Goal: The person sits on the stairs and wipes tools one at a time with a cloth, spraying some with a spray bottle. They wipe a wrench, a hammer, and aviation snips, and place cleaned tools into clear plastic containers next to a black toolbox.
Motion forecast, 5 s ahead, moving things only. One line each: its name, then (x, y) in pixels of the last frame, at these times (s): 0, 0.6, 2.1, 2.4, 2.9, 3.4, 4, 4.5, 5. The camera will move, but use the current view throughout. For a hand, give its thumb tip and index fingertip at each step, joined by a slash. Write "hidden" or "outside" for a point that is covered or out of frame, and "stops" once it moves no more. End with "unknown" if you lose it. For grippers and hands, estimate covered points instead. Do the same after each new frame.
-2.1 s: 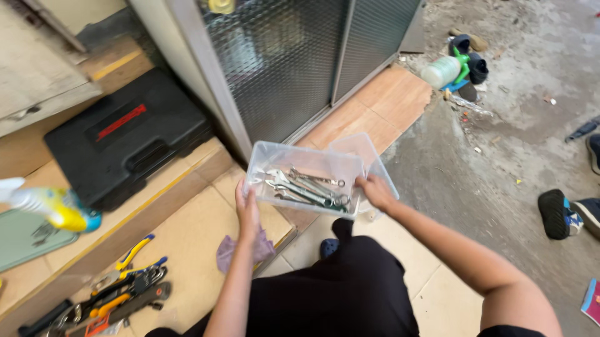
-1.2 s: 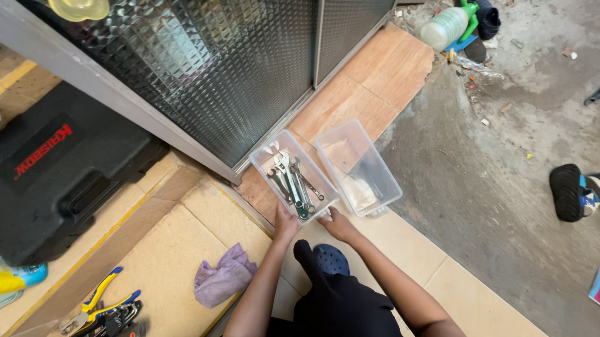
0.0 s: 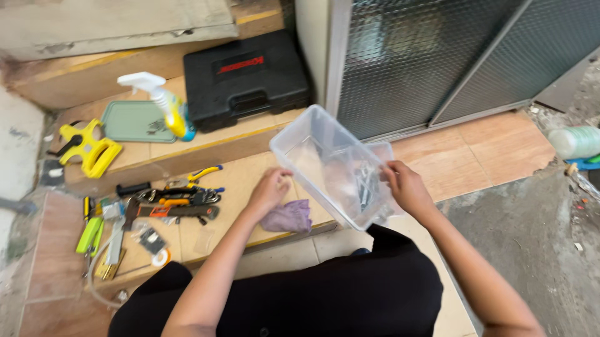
clear plastic container of wrenches: (368, 183) (368, 183) (374, 186) (392, 178) (375, 174) (310, 174) (296, 176) stops
empty clear plastic container: (330, 167) (294, 178) (290, 183) (290, 183) (286, 177) (263, 188) (251, 193) stops
purple cloth: (289, 217) (238, 209) (228, 224) (228, 224) (228, 224) (228, 224) (228, 224) (228, 224) (217, 240)
left hand: (289, 186)/(291, 174) (231, 213)/(228, 207) (363, 212)/(358, 200) (374, 210)/(372, 200) (268, 194)/(255, 181) (246, 205)/(238, 193) (203, 237)/(205, 222) (227, 231)/(232, 219) (207, 242)/(211, 235)
right hand: (387, 171)/(388, 167) (324, 191)/(332, 183) (399, 199)/(400, 197) (420, 198)/(422, 197) (419, 185)/(417, 181) (339, 182)/(341, 181) (259, 202)/(255, 199) (227, 237)/(226, 235) (217, 206)/(211, 190)

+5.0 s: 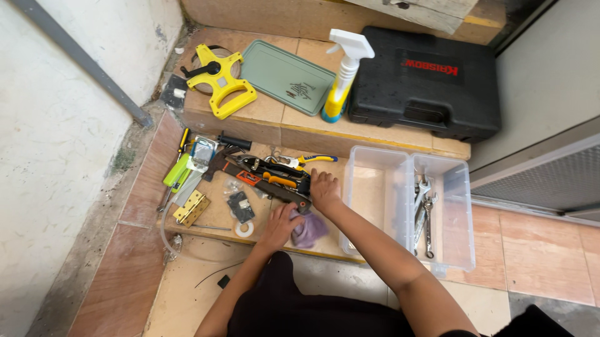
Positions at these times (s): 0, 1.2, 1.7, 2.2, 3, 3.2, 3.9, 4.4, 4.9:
purple cloth: (308, 229) (265, 193) (260, 206) (271, 204) (282, 280) stops
claw hammer with orange and black handle: (250, 178) (245, 177) (242, 181) (259, 182) (284, 166) (274, 166) (296, 147) (380, 179) (369, 166)
white and yellow spray bottle: (341, 81) (341, 81) (341, 81) (341, 81) (341, 81) (341, 81) (388, 116) (547, 270) (535, 271)
left hand: (294, 224)/(302, 219) (266, 220)/(261, 206) (263, 227)/(262, 212) (272, 214)/(272, 209) (304, 182)/(314, 190) (283, 169)/(300, 184) (295, 141)/(317, 163) (373, 172)/(393, 200) (368, 173)/(385, 182)
right hand: (316, 190)/(317, 171) (295, 209)/(297, 186) (283, 208)/(283, 204) (306, 224)/(304, 220) (340, 185)/(345, 170) (351, 104)/(383, 74) (400, 90)/(420, 51) outside/(555, 183) (585, 209)/(521, 187)

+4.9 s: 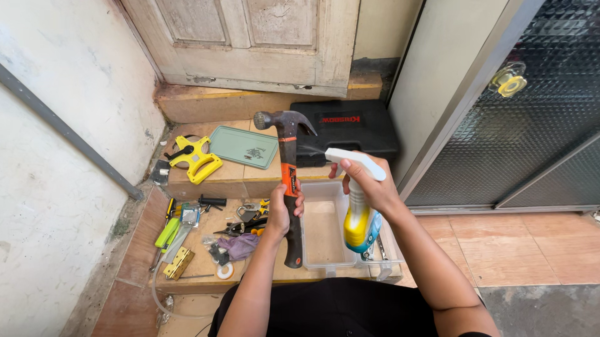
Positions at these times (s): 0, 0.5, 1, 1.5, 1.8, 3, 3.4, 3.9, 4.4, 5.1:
purple cloth: (239, 246) (239, 246) (239, 246) (239, 246) (239, 246) (232, 201) (262, 136) (307, 180) (342, 168) (330, 156)
claw hammer with orange and black handle: (290, 183) (278, 171) (279, 171) (230, 183) (195, 193) (180, 192) (237, 177) (307, 174) (309, 172) (296, 169)
white and yellow spray bottle: (360, 206) (342, 195) (342, 205) (294, 173) (275, 150) (278, 144) stops
left hand: (283, 184)/(297, 188) (286, 176)/(272, 165) (287, 176)/(274, 166) (250, 184)/(241, 181) (220, 197)/(210, 195) (211, 191)/(202, 187) (248, 177)/(257, 173) (294, 165)/(316, 183) (303, 166)/(314, 178) (303, 168)/(298, 166)
right hand: (344, 161)/(333, 163) (314, 164)/(318, 157) (312, 169)/(315, 169) (293, 155)/(293, 132) (271, 136)/(285, 119) (262, 197)/(258, 193) (308, 135)/(308, 123) (332, 190)/(320, 178) (344, 169)/(337, 159) (345, 156)/(333, 168)

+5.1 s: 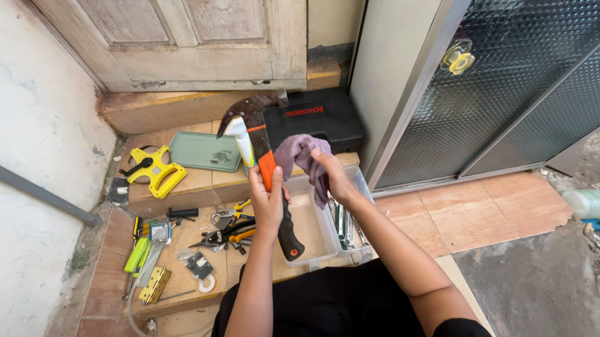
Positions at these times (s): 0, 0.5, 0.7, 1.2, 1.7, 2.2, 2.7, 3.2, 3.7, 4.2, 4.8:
purple cloth: (304, 159) (339, 151) (343, 153) (339, 161) (314, 165) (324, 152) (339, 146) (344, 175) (316, 172) (322, 165) (328, 170)
claw hammer with orange and black handle: (269, 173) (297, 219) (305, 227) (301, 224) (293, 236) stops
left hand: (277, 169)/(271, 168) (304, 215)/(300, 221) (311, 221)/(310, 231) (304, 230)/(297, 223) (277, 164)/(287, 162) (257, 167)/(237, 141) (226, 165)/(237, 168) (282, 162)/(287, 146) (285, 160)/(272, 149) (281, 164)/(267, 157) (292, 168)/(296, 163)
right hand: (318, 152)/(308, 165) (345, 144)/(337, 144) (343, 148)/(337, 148) (330, 158)/(325, 159) (316, 150)/(310, 146) (327, 135)/(325, 124) (370, 145)/(385, 123) (318, 157)/(319, 136) (313, 175)/(307, 139) (316, 162)/(319, 153) (299, 191)/(293, 155)

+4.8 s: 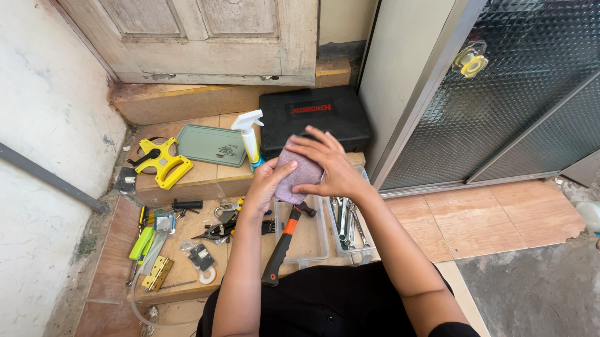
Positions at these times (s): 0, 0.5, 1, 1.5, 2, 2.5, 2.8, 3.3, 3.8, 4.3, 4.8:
purple cloth: (298, 173) (300, 156) (329, 147) (337, 151) (325, 119) (300, 119) (287, 146) (282, 171) (291, 171) (289, 112) (311, 179)
claw hammer with orange and black handle: (289, 231) (289, 231) (292, 222) (284, 219) (284, 178) (283, 164) (282, 167) (277, 159) (278, 157) (271, 163) (264, 172)
left hand: (291, 164)/(296, 158) (292, 162)/(286, 154) (288, 235)/(285, 228) (291, 226)/(286, 220) (291, 179)/(288, 175) (290, 168)/(287, 156) (291, 167)/(288, 155) (289, 167)/(281, 152) (289, 170)/(276, 150) (282, 160)/(271, 159) (271, 174)/(263, 164)
right hand: (297, 187)/(292, 151) (301, 177)/(301, 152) (329, 150)/(325, 144) (339, 151)/(332, 150) (332, 133)/(335, 113) (310, 127)/(302, 116) (298, 163)/(283, 145) (298, 173)/(280, 161) (300, 176)/(289, 167) (318, 120)/(299, 97) (330, 174)/(308, 165)

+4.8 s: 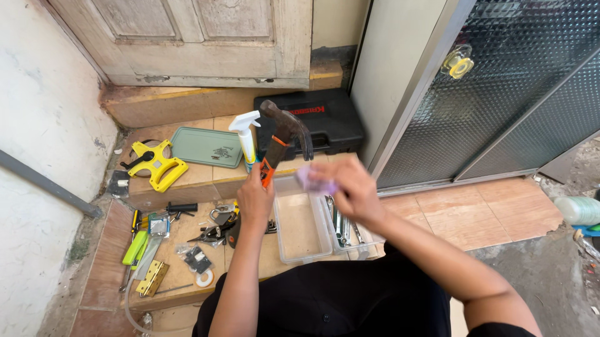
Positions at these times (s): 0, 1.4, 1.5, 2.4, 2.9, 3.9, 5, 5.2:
purple cloth: (315, 178) (298, 140) (297, 147) (313, 109) (305, 147) (285, 162) (252, 141) (301, 156)
claw hammer with orange and black handle: (264, 173) (275, 175) (273, 178) (284, 179) (280, 186) (283, 176) (280, 151) (302, 128)
left hand: (270, 176)/(262, 166) (287, 171)/(276, 167) (285, 172)/(274, 165) (295, 175)/(296, 180) (267, 170)/(293, 186) (267, 162)/(290, 171) (260, 151)/(229, 127) (298, 170)/(295, 139)
right hand: (333, 173)/(313, 164) (308, 153)/(298, 135) (308, 156)/(301, 140) (327, 128)/(317, 101) (306, 148)/(300, 132) (297, 173)/(286, 158) (286, 205)/(297, 166) (306, 181)/(323, 143)

